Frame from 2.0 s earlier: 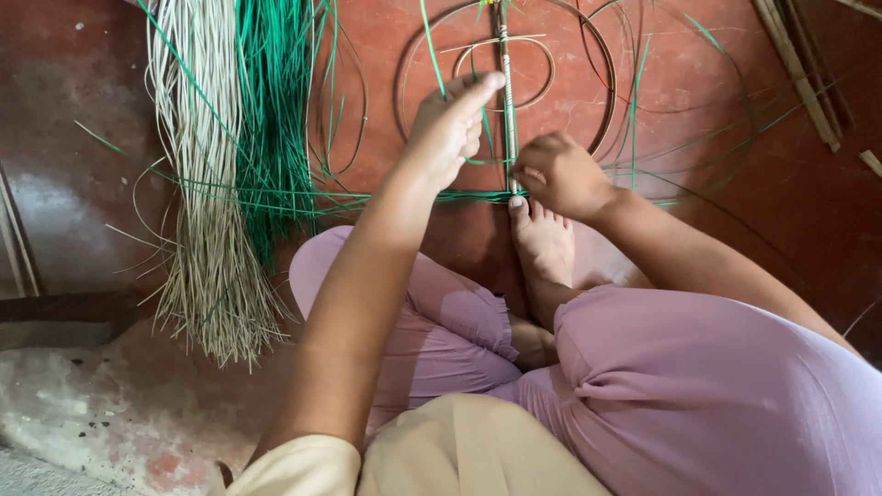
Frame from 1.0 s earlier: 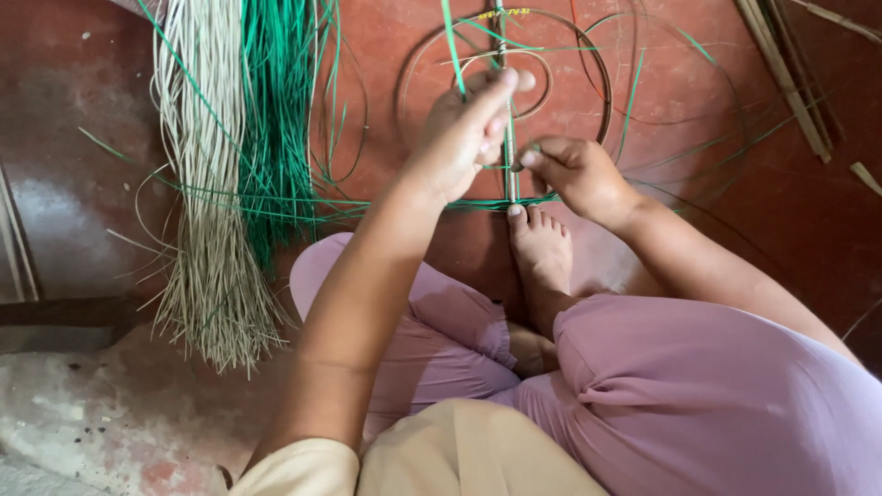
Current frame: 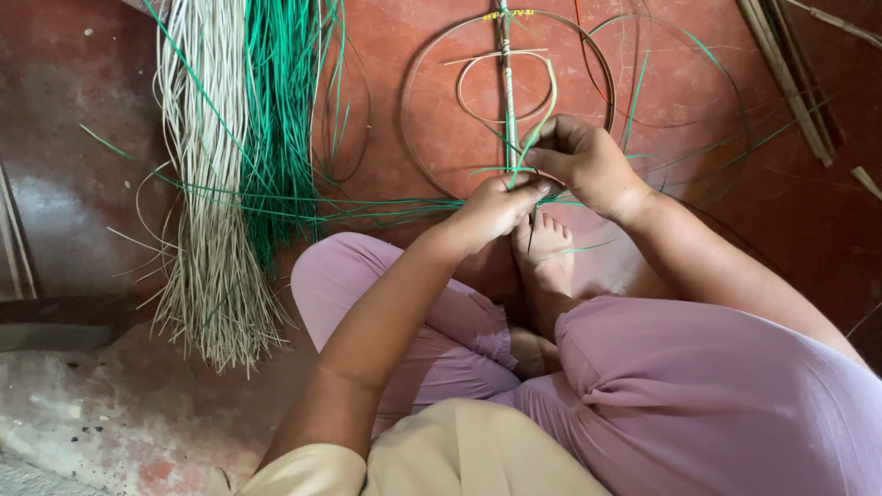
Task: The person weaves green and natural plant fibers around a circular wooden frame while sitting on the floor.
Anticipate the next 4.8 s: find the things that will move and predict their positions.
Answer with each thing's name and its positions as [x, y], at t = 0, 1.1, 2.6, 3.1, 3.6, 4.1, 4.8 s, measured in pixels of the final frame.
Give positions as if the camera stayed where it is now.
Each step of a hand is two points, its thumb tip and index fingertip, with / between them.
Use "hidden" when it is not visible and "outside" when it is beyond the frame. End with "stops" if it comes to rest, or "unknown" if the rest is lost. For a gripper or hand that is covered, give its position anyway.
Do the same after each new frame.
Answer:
green fiber strand: [531, 141] [501, 95] [568, 114] [564, 95] [525, 104] [515, 165] [526, 180]
left hand: [546, 185]/[553, 182] [523, 109]/[533, 125] [514, 202]/[518, 193] [521, 176]/[522, 133] [537, 125]/[555, 120] [441, 128]/[454, 121] [412, 143]/[369, 101]
right hand: [524, 161]/[525, 150] [523, 191]/[519, 187] unknown

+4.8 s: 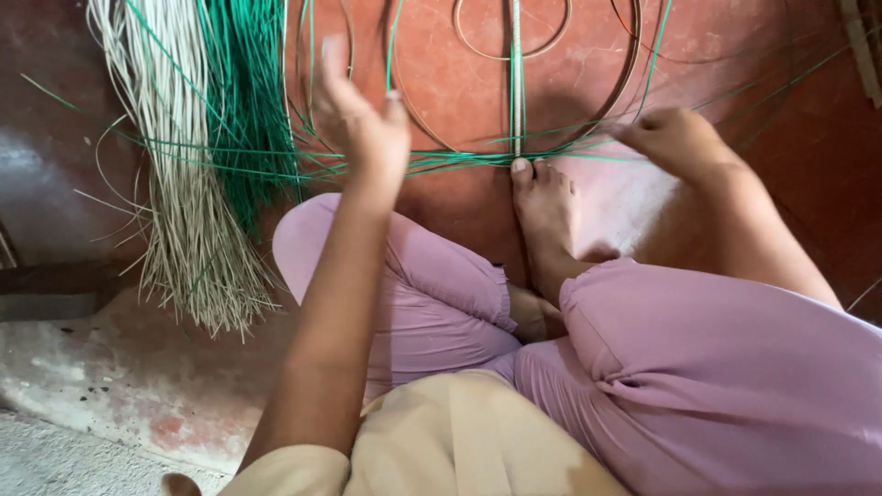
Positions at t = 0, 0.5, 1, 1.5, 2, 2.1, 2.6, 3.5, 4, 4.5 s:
green fiber strand: [531, 136] [503, 138] [503, 140] [412, 65] [446, 106] [419, 103] hidden hidden hidden hidden
left hand: [399, 95]/[345, 45] [488, 142]/[489, 136] [477, 119]/[487, 112] [413, 89]/[415, 81] [433, 134]/[425, 132] [418, 134]/[410, 135] [479, 183]/[501, 191] [254, 104]/[218, 48] [277, 203]/[286, 181] [235, 173]/[239, 161]
right hand: [608, 132]/[626, 141] [530, 156]/[510, 132] [527, 149]/[513, 140] [510, 114]/[498, 101] [431, 155]/[384, 136] [414, 160]/[372, 111] [363, 134]/[323, 57] [458, 192]/[446, 178] stops

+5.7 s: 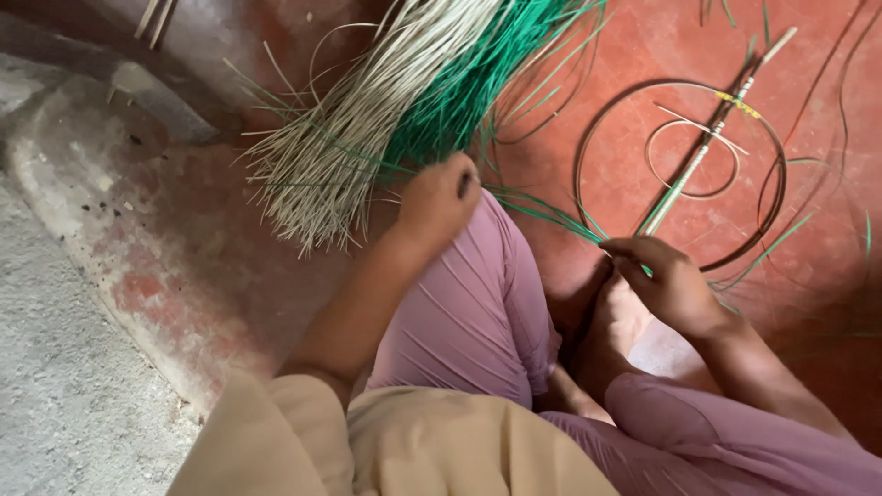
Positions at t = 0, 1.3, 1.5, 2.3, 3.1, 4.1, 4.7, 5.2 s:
green fiber strand: [469, 168] [688, 224] [644, 248] [720, 227] [629, 266] [656, 282] [712, 230] [700, 227]
left hand: [475, 183]/[474, 181] [647, 283]/[648, 278] [647, 292]/[646, 259] [559, 197]/[559, 207] [618, 262]/[615, 259] [649, 268]/[644, 280] [695, 183]/[708, 237] [733, 247]/[714, 247]
right hand: [618, 261]/[604, 246] [661, 240]/[649, 214] [644, 244]/[635, 230] [879, 281]/outside [646, 270]/[648, 259] [655, 275]/[668, 267] [688, 278]/[680, 273] [669, 279]/[665, 274]

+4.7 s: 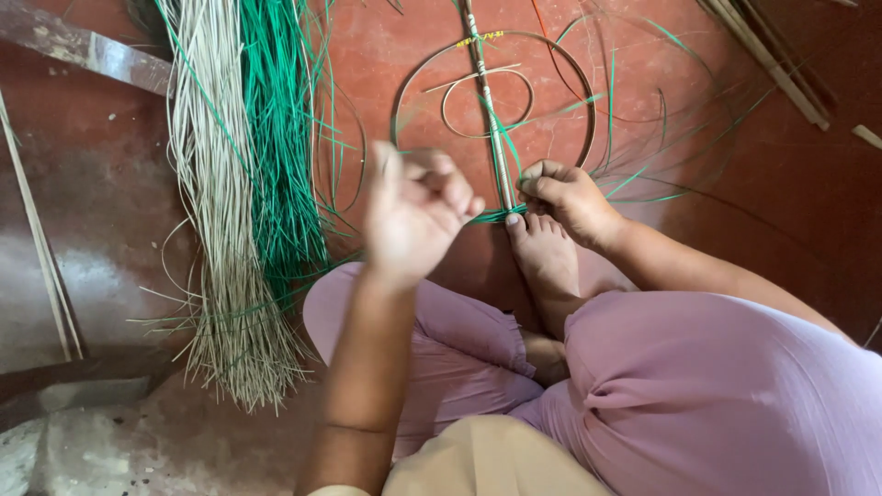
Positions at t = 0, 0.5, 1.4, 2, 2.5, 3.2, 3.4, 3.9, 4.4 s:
green fiber strand: [507, 141] [480, 153] [494, 145] [503, 129] [489, 130] [528, 74] [509, 146] [492, 154] [485, 139]
left hand: [396, 151]/[446, 175] [490, 158]/[481, 167] [510, 170]/[498, 172] [519, 172]/[508, 165] [519, 180]/[509, 173] [511, 160]/[490, 123] [532, 164]/[522, 151] [498, 150]/[488, 164] [516, 168]/[505, 168]
right hand: [524, 188]/[518, 188] [515, 200]/[511, 197] [509, 184]/[508, 183] [525, 169]/[523, 170] [516, 180]/[513, 181] [586, 116]/[583, 123] [540, 154]/[531, 153] [526, 187]/[519, 185] [519, 170]/[516, 168]

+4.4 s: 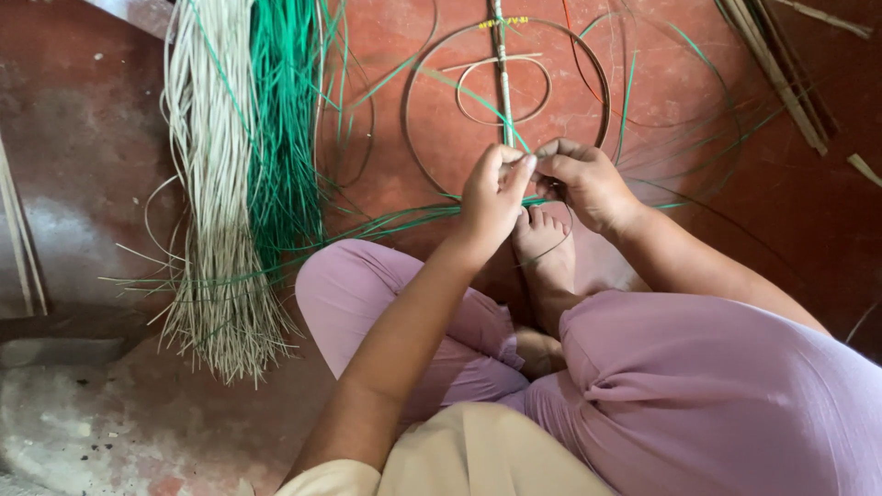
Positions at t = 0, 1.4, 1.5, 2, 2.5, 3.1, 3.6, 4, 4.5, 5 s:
green fiber strand: [507, 127] [502, 120] [503, 121] [505, 136] [445, 154] [454, 165] [486, 174] [492, 159] [495, 157] [500, 137]
left hand: [536, 160]/[524, 158] [531, 167]/[520, 172] [527, 166]/[515, 180] [515, 142]/[507, 155] [490, 163]/[487, 140] [493, 167]/[488, 147] [475, 161]/[472, 155] [439, 146]/[442, 145] [460, 147]/[460, 148] [450, 127]/[449, 131]
right hand: [537, 162]/[534, 160] [529, 177]/[532, 180] [526, 179]/[529, 180] [571, 143]/[559, 153] [538, 176]/[535, 171] [514, 185]/[502, 171] [537, 176]/[530, 162] [560, 170]/[558, 163] [553, 175]/[547, 166] [580, 148]/[574, 144]

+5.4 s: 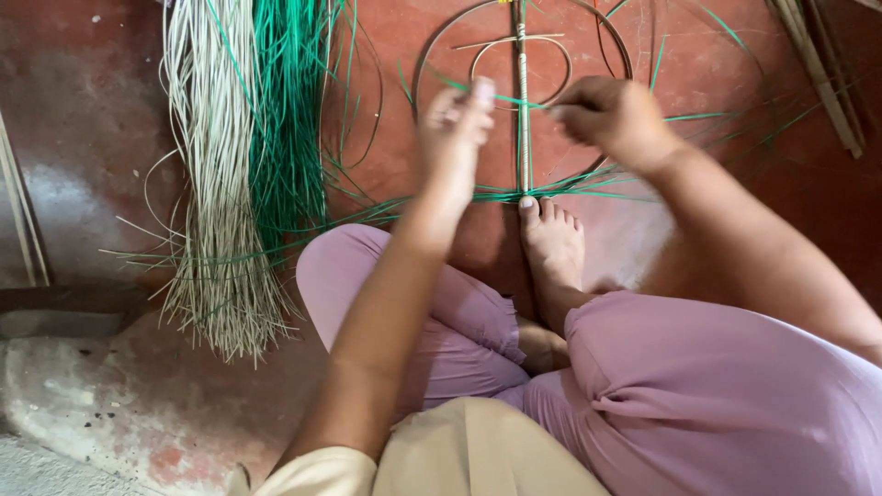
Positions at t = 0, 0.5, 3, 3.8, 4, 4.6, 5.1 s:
green fiber strand: [510, 101] [459, 82] outside [479, 162] [481, 170] [483, 198] [483, 200]
left hand: [481, 86]/[480, 92] [470, 74]/[469, 81] [467, 17]/[455, 33] [469, 164]/[471, 166] [468, 171]/[468, 168] [464, 191]/[462, 180] [464, 190]/[462, 178]
right hand: [557, 115]/[560, 120] [575, 117]/[567, 111] unknown

